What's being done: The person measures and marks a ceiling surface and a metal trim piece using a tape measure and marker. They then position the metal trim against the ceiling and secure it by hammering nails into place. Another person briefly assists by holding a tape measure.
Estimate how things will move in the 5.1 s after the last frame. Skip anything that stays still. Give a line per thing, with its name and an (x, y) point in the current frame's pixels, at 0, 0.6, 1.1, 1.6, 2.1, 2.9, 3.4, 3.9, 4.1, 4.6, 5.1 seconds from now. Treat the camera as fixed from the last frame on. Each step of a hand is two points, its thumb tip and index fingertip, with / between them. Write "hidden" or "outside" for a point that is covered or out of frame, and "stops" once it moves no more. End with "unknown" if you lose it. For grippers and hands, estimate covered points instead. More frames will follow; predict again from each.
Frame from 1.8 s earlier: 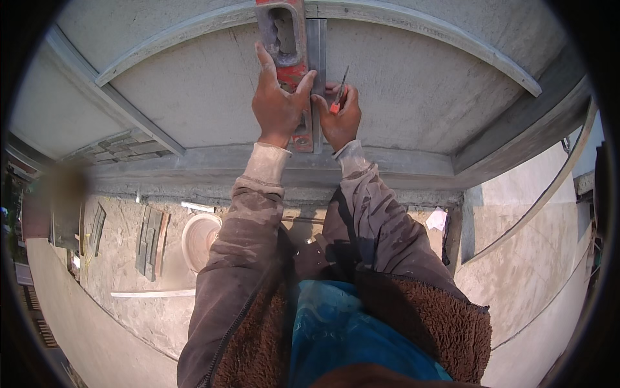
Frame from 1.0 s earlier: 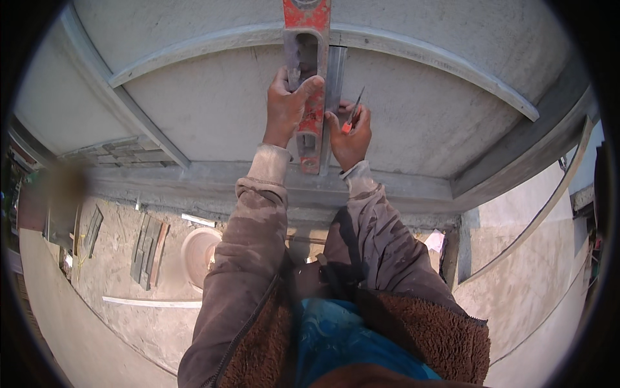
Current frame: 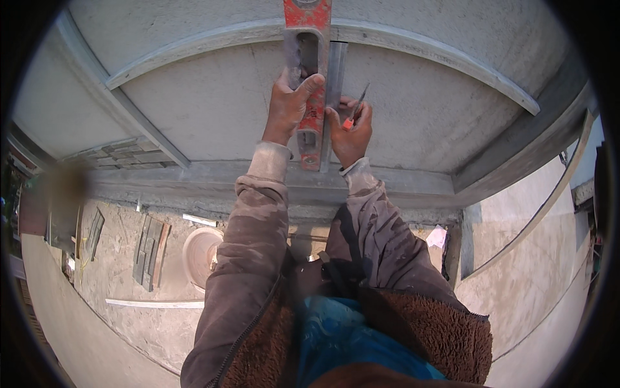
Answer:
red spirit level: (310, 92) (311, 107) (308, 97) (311, 108) (315, 115) (310, 103) (310, 94) stops
silver metal trim piece: (334, 92) (328, 104) (329, 97) (327, 123) (328, 126) (328, 120) (332, 92) (335, 89) (336, 87) (334, 91) (334, 93)
orange-handled tin snips: (355, 111) (352, 106) (348, 109) (338, 142) (337, 143) (338, 142) (342, 143) (366, 84) (363, 86) (358, 87) (357, 86)
left hand: (323, 75)/(312, 71) (317, 77)/(309, 74) (321, 83)/(295, 73) (329, 96)/(298, 87) (331, 97)/(299, 90) (331, 99)/(295, 83) (338, 100)/(303, 91) stops
right hand: (328, 110)/(345, 102) (325, 110)/(346, 104) (323, 109)/(344, 102) (322, 146)/(339, 138) (323, 145)/(340, 139) (326, 145)/(341, 138) (330, 145)/(344, 140) (340, 84)/(356, 75) (338, 86)/(353, 77) (333, 86)/(352, 79) (332, 86)/(354, 79)

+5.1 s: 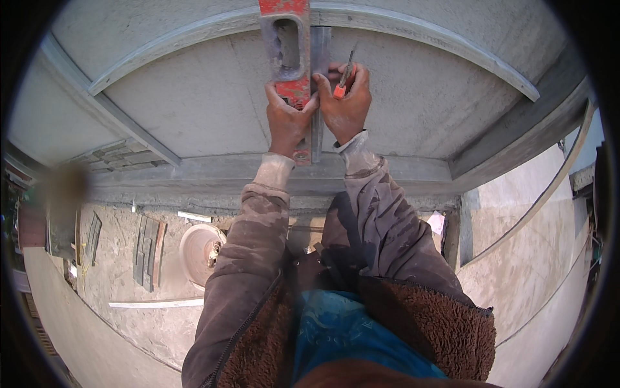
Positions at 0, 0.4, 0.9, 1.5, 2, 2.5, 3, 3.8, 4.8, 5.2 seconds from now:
red spirit level: (292, 85) (292, 85) (299, 85) (301, 87) (302, 127) (302, 129) (117, 212) (171, 337) (165, 319) (165, 319)
silver metal trim piece: (319, 85) (318, 86) (322, 75) (316, 125) (316, 133) (316, 136) (315, 134) (279, 123) (217, 213) (246, 212)
orange-handled tin snips: (344, 78) (346, 76) (347, 75) (342, 84) hidden hidden hidden (271, 88) (225, 204) (218, 188)
black marker with white cap: hidden hidden hidden hidden hidden hidden hidden (218, 330) (193, 344) (135, 268)
left hand: (320, 94)/(282, 83) (320, 94)/(281, 82) (321, 95)/(285, 84) (319, 96)/(280, 81) (317, 94)/(281, 78) (319, 94)/(282, 76) (102, 198)/(90, 194) (228, 346)/(226, 363) (208, 353)/(208, 357) (166, 260)/(162, 259)
right hand: (316, 78)/(341, 69) (316, 76)/(339, 69) (317, 76)/(338, 70) (320, 72)/(341, 66) (319, 71)/(342, 64) (320, 70)/(343, 65) (320, 68)/(341, 62) (245, 110)/(263, 100) (219, 217)/(226, 213) (238, 175)/(206, 183)

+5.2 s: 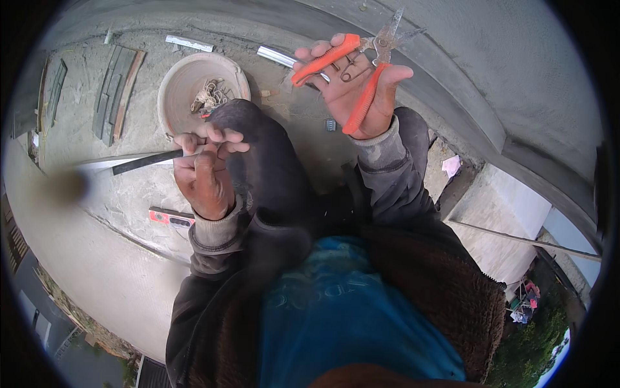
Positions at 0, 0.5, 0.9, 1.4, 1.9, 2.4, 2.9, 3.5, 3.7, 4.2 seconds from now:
orange-handled tin snips: (363, 66) (404, 132) (419, 121) (418, 123) (398, 116) (368, 96) (346, 83) stops
black marker with white cap: (145, 161) (303, 102) (322, 112) (325, 109) (321, 117) (283, 105) (336, 75) (350, 110) (373, 106) (412, 46)
yellow tape measure: (213, 166) (213, 166) (213, 166) (213, 166) (213, 166) (212, 167) (210, 167) (243, 141) (260, 127) (329, 83)
left hand: (206, 144)/(199, 142) (361, 126)/(349, 131) (358, 144)/(356, 147) (366, 139)/(353, 143) (364, 137)/(356, 144) (290, 149)/(270, 157) (213, 165)/(198, 167) (171, 187)/(160, 189) (211, 140)/(187, 102) (327, 105)/(322, 62)
right hand: (410, 71)/(333, 39) (404, 156)/(387, 110) (437, 128)/(403, 107) (433, 129)/(408, 112) (386, 113)/(374, 109) (335, 83)/(349, 52) (358, 99)/(342, 84) (355, 114)/(352, 108) (395, 98)/(397, 93) (414, 56)/(421, 57)

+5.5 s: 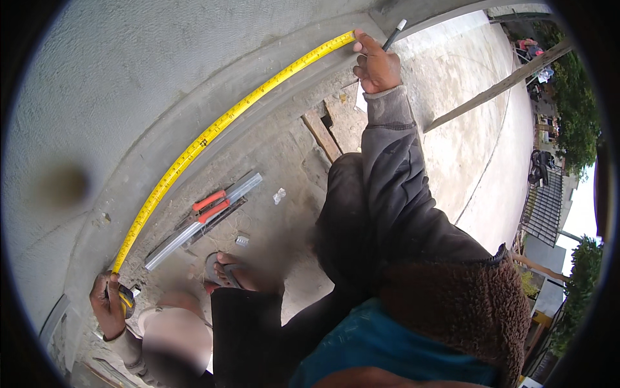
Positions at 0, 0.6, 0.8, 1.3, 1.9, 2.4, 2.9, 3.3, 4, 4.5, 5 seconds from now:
black marker with white cap: (392, 37) (386, 33) (382, 26) (412, 29) (216, 235) (238, 233) (193, 164) (199, 177) (182, 115) (175, 114) (176, 114)
yellow tape measure: (125, 302) (129, 262) (130, 253) (124, 247) (135, 230) (138, 229) (142, 235) (141, 234) (140, 234) (142, 230) (144, 230)
left hand: (110, 277)/(115, 285) (118, 231)/(119, 243) (118, 220)/(117, 232) (113, 211)/(116, 226) (117, 205)/(112, 197) (120, 203)/(113, 196) (123, 209)/(118, 200) (124, 210)/(120, 203) (120, 205)/(116, 199) stops
right hand: (360, 35)/(357, 37) (349, 36)/(349, 41) (350, 28)/(355, 37) (414, 29)/(398, 15) (236, 228)/(225, 220) (257, 226)/(246, 225) (189, 180)/(165, 184) (185, 193)/(159, 186) (169, 128)/(161, 131) (159, 135)/(161, 136) (160, 138)/(162, 136)

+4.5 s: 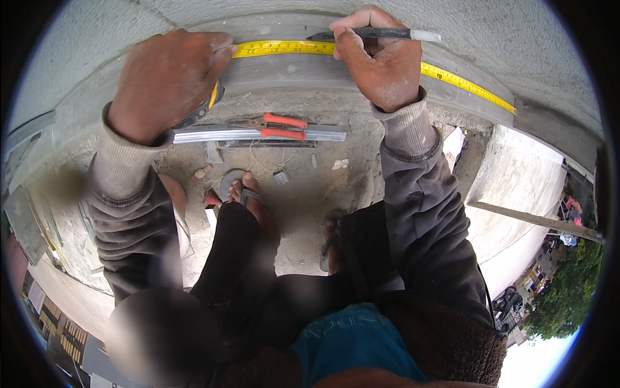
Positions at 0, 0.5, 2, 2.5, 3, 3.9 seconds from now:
silver metal trim piece: (258, 133) (258, 133) (258, 133) (244, 129) (234, 178) (244, 173)
black marker with white cap: (376, 34) (373, 33) (479, 268) (321, 141) (314, 181) (297, 181)
yellow tape measure: (210, 98) (210, 99) (157, 208) (181, 242) (212, 241) (253, 215)
left hand: (218, 57)/(214, 42) (216, 57)/(211, 44) (177, 174)/(176, 186) (180, 208)/(189, 220) (215, 205)/(230, 219) (260, 182)/(273, 192)
right hand: (340, 32)/(340, 34) (335, 34)/(338, 35) (456, 237)/(446, 213) (335, 142)/(327, 126) (307, 208)/(301, 195) (296, 199)/(272, 164)

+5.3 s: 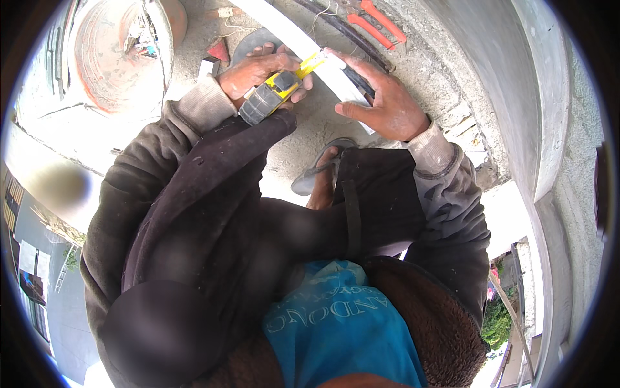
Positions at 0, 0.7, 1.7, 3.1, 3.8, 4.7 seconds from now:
silver metal trim piece: (295, 41) (282, 50) (276, 56) (276, 54) (270, 41) (456, 73)
black marker with white cap: (356, 82) (338, 89) (336, 38) (334, 39) (373, 110) (434, 191)
yellow tape measure: (268, 98) (255, 109) (254, 116) (257, 117) (250, 113) (330, 272)
left hand: (293, 81)/(306, 83) (285, 73)/(294, 83) (270, 111)/(287, 89) (271, 113)/(287, 91) (278, 83)/(298, 76) (374, 246)/(367, 242)
right hand: (338, 110)/(338, 55) (322, 124)/(322, 64) (305, 62)/(307, 57) (305, 63)/(307, 56) (328, 126)/(346, 95) (400, 191)/(423, 172)

